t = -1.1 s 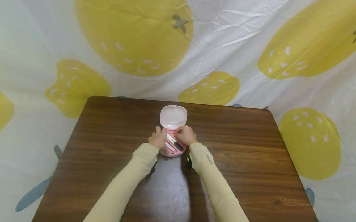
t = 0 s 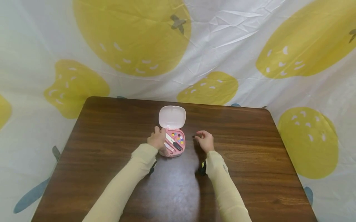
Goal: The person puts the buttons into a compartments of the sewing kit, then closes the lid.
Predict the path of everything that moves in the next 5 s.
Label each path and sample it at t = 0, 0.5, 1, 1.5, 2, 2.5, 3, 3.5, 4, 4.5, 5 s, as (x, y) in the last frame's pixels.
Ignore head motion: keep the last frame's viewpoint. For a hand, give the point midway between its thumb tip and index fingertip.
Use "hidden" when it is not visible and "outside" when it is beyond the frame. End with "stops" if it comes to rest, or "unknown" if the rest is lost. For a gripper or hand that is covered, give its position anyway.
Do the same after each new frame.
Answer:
small black button: (194, 137) (194, 136) (194, 137) (194, 137) (186, 136) (186, 136) (186, 137) (186, 138) (183, 132) (173, 131) (170, 132)
right hand: (197, 133) (195, 135) (195, 135) (195, 135) (194, 136) (187, 135) (185, 135) (188, 137) (185, 131) (175, 130) (172, 131)

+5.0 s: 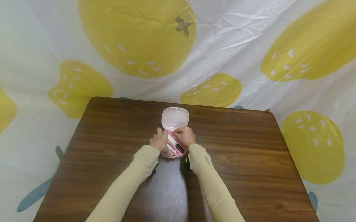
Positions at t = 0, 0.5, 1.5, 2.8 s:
pink sewing kit's hinged lid: (175, 118) (175, 118) (175, 119) (174, 141)
right hand: (175, 132) (182, 128) (187, 113) (184, 142)

